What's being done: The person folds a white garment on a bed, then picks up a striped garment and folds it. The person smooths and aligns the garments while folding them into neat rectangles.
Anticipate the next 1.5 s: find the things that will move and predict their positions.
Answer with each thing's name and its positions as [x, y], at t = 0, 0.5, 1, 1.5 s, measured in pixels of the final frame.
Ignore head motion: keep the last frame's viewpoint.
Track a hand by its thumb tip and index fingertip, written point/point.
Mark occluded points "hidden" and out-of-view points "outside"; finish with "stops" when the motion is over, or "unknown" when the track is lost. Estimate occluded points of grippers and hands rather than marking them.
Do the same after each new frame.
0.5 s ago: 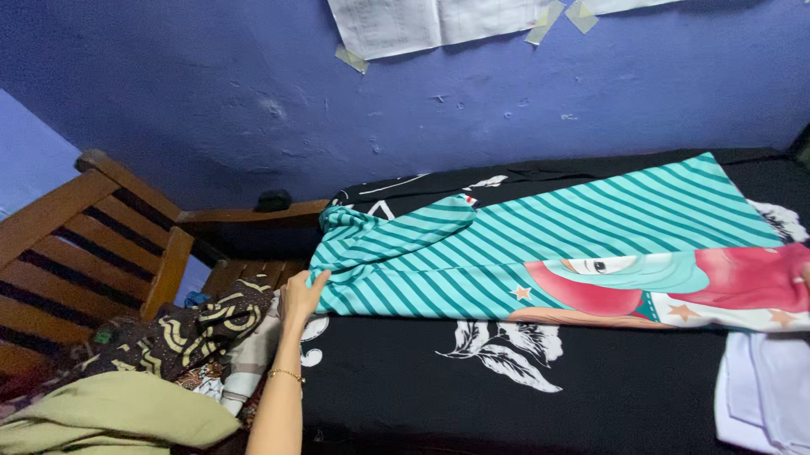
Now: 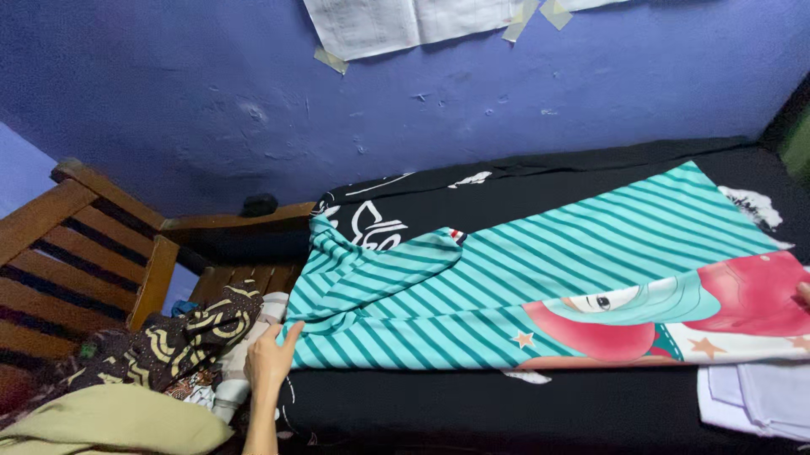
left hand: [303, 323]/[286, 328] [392, 336]/[370, 305] [443, 381]/[442, 334] [350, 322]/[334, 298]

